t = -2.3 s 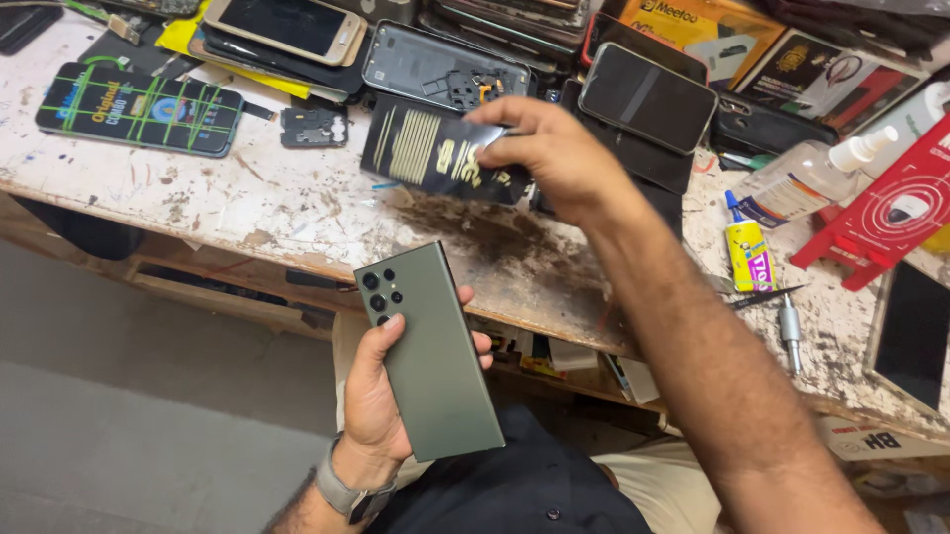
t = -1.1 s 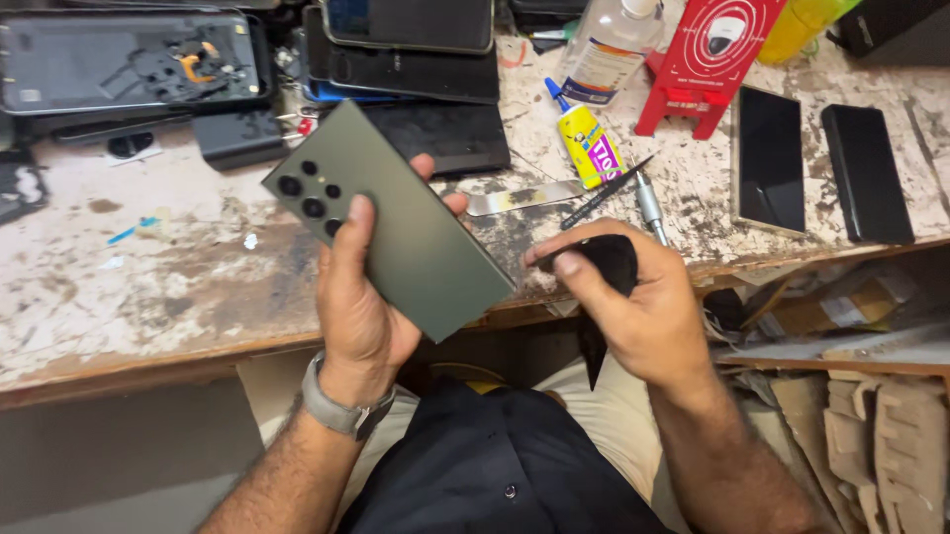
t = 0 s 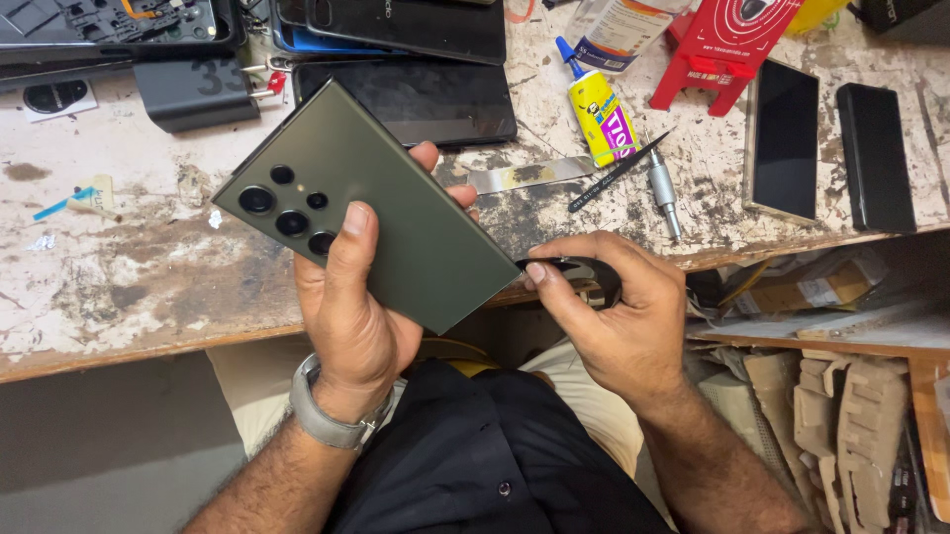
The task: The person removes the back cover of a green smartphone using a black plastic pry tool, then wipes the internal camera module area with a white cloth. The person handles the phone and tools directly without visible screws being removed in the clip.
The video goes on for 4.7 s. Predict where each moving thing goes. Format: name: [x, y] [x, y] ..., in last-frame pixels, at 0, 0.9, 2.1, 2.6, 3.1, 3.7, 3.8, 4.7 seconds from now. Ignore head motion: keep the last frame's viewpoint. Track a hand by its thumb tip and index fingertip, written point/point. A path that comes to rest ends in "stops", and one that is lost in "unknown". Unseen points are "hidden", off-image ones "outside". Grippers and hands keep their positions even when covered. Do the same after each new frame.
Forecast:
green smartphone: [368, 208] [366, 207] [353, 198] [381, 204] [386, 205] [364, 192] [361, 190] [351, 192]
black plastic card with gold lettering: [582, 279] [568, 279] [550, 253] [547, 244] [539, 259] [540, 316] [542, 321] [480, 358]
left hand: [357, 212]/[387, 168] [376, 215]/[386, 170] [363, 198]/[386, 146] [386, 192]/[421, 149] [384, 177]/[411, 138] [358, 166]/[384, 128] [353, 164]/[376, 125] [340, 172]/[362, 131]
right hand: [536, 269]/[542, 252] [530, 269]/[529, 255] [506, 253]/[509, 237] [505, 272]/[510, 257] [500, 292]/[503, 280] [507, 282]/[501, 270] [509, 283]/[501, 272] [451, 313]/[447, 306]

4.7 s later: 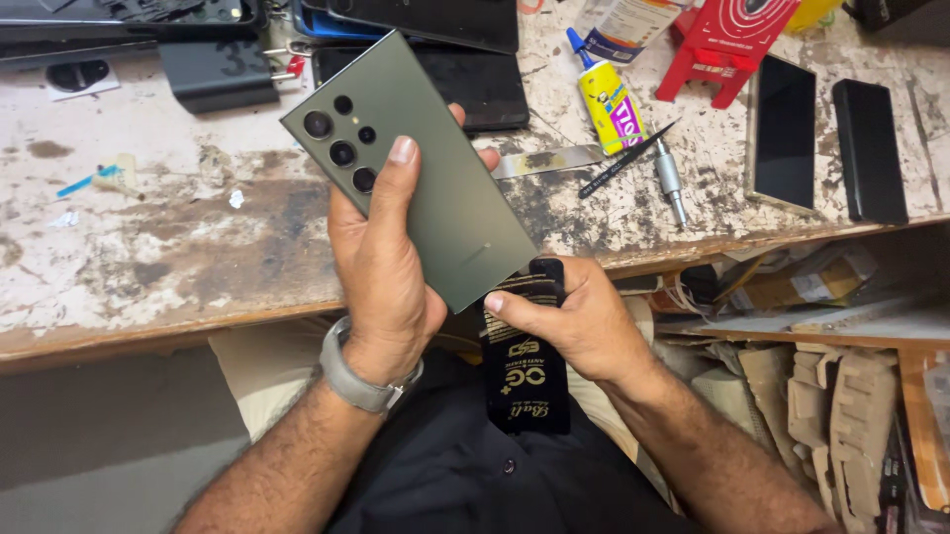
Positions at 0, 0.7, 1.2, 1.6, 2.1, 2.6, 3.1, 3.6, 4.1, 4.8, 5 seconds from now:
green smartphone: [410, 172] [391, 171] [428, 160] [420, 209] [436, 218] [444, 219] [461, 264] [447, 254] [416, 266] [412, 268] [404, 266]
black plastic card with gold lettering: [525, 349] [491, 358] [561, 308] [604, 303] [590, 305] [585, 323] [665, 298] [672, 324] [671, 342] stops
left hand: [403, 149]/[420, 112] [370, 149]/[373, 101] [372, 159]/[363, 116] [360, 248]/[334, 138] [389, 237]/[354, 179] [395, 245]/[356, 187] [405, 279]/[376, 216] [399, 279]/[360, 215] [385, 292]/[333, 238] [384, 293]/[331, 240] [376, 292]/[327, 243]
right hand: [495, 303]/[489, 297] [460, 309]/[456, 305] [546, 245]/[538, 234] [569, 249]/[552, 234] [563, 241]/[559, 240] [568, 246]/[565, 242] [627, 242]/[620, 228] [634, 272]/[633, 266] [633, 292]/[629, 285] stops

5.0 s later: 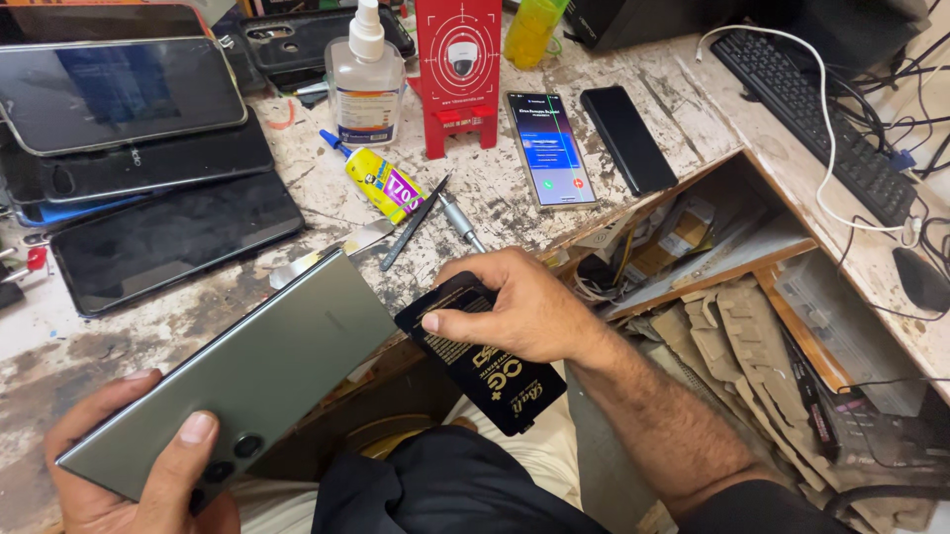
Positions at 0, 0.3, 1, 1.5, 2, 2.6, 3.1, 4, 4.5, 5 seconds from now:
green smartphone: [232, 383] [227, 380] [213, 358] [258, 324] [263, 325] [281, 333] [354, 364] [352, 449] stops
black plastic card with gold lettering: [481, 353] [483, 350] [465, 330] [441, 371] [438, 376] [437, 385] [436, 370] [452, 397] [447, 390] [449, 384]
left hand: [203, 421]/[136, 394] [205, 409]/[139, 389] [179, 394]/[116, 361] [205, 374]/[157, 332] [215, 381]/[157, 345] [254, 398]/[187, 368] [331, 436]/[304, 374] [364, 449]/[343, 414] [367, 447]/[346, 414] [374, 452]/[349, 418]
right hand: [432, 327]/[435, 321] [430, 327]/[428, 319] [443, 294]/[443, 291] [413, 310]/[415, 310] [410, 313]/[412, 310] [408, 319]/[405, 310] [417, 318]/[426, 318] [419, 373]/[408, 355] [405, 369]/[403, 352] [413, 372]/[408, 357]

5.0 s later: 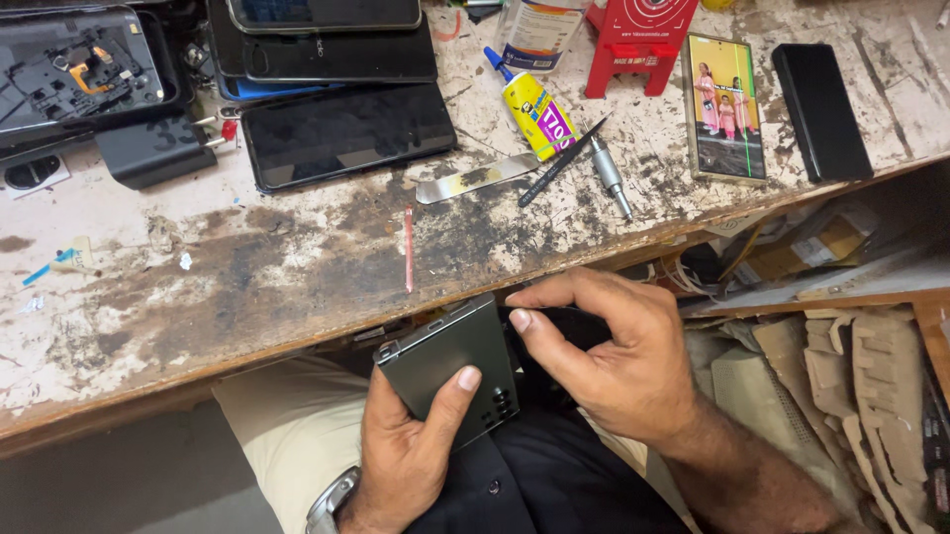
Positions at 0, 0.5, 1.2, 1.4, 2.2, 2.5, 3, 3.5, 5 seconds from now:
green smartphone: [448, 372] [458, 393] [486, 410] [522, 409] [421, 357] [419, 365] [449, 395] [485, 438] [482, 389]
black plastic card with gold lettering: [564, 338] [571, 326] [571, 334] [548, 342] [548, 378] [531, 386] [540, 364] [538, 346] [542, 274]
left hand: [467, 380]/[449, 343] [469, 383]/[464, 339] [504, 415]/[494, 356] [532, 434]/[501, 416] [359, 330]/[347, 306] [386, 335]/[384, 289] [440, 360]/[451, 302] [504, 398]/[507, 349] [435, 316]/[537, 332]
right hand: [529, 317]/[528, 301] [526, 328]/[539, 292] [524, 347]/[521, 326] [507, 348]/[496, 316] [546, 332]/[551, 334] [519, 346]/[524, 345] [499, 333]/[504, 330] [495, 297]/[502, 300] [527, 290]/[512, 276]

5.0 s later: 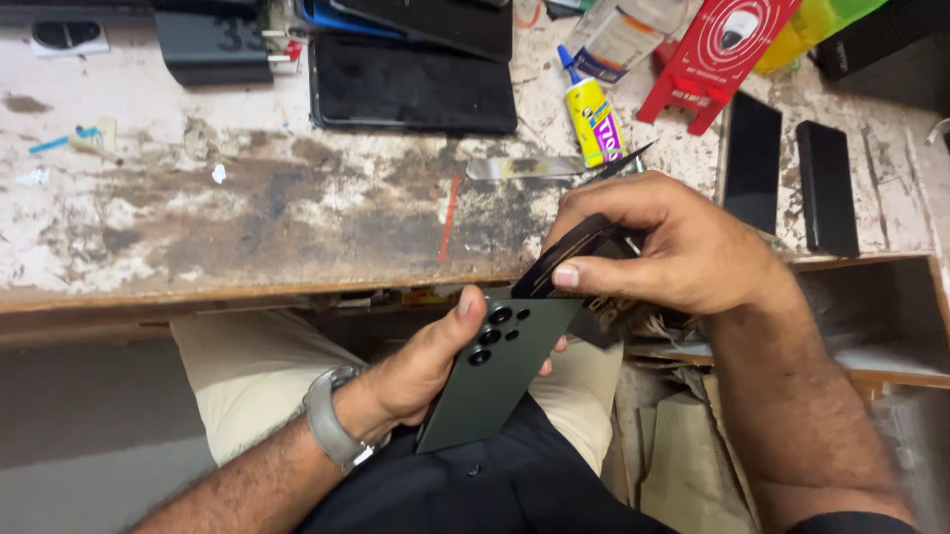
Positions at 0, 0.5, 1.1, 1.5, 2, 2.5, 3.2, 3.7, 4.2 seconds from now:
green smartphone: [494, 368] [439, 79] outside outside outside outside outside outside outside
black plastic card with gold lettering: [582, 270] [563, 162] [556, 157] stops
left hand: [469, 287]/[553, 326] outside outside outside outside outside outside outside outside
right hand: [569, 281]/[556, 265] [532, 85]/[580, 1] [423, 31]/outside [424, 37]/[424, 19] [407, 89]/[383, 52] outside outside outside outside

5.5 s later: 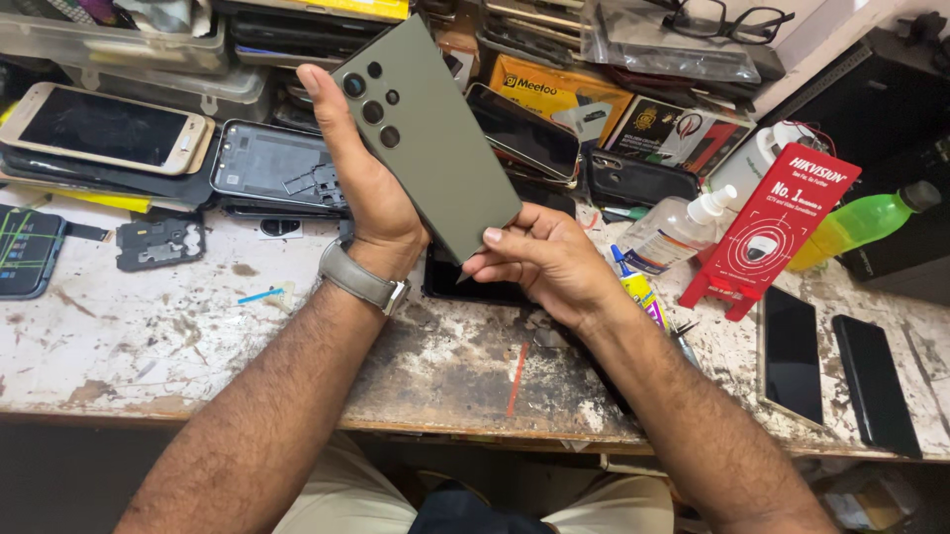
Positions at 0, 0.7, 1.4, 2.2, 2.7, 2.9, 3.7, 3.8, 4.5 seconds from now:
green smartphone: [426, 141] [426, 137] [401, 139] [443, 225] [461, 246] [462, 247] [449, 257] [450, 256] [517, 303]
black plastic card with gold lettering: [604, 342] [604, 342] [604, 342] [611, 365] [596, 397] [569, 417] [550, 434] [545, 434] [632, 373]
left hand: [300, 88]/[404, 81] [300, 93]/[401, 81] [294, 76]/[388, 91] [299, 160]/[426, 157] [319, 187]/[432, 177] [326, 204]/[425, 188] [332, 266]/[405, 216] [341, 272]/[406, 218] [414, 284]/[446, 267]
right hand: [491, 232]/[480, 227] [491, 233]/[478, 226] [642, 255]/[663, 226] [621, 303]/[615, 285] [602, 323]/[606, 319] [562, 343]/[570, 339] [556, 359]/[564, 349] [552, 360]/[561, 350] [628, 314]/[628, 290]

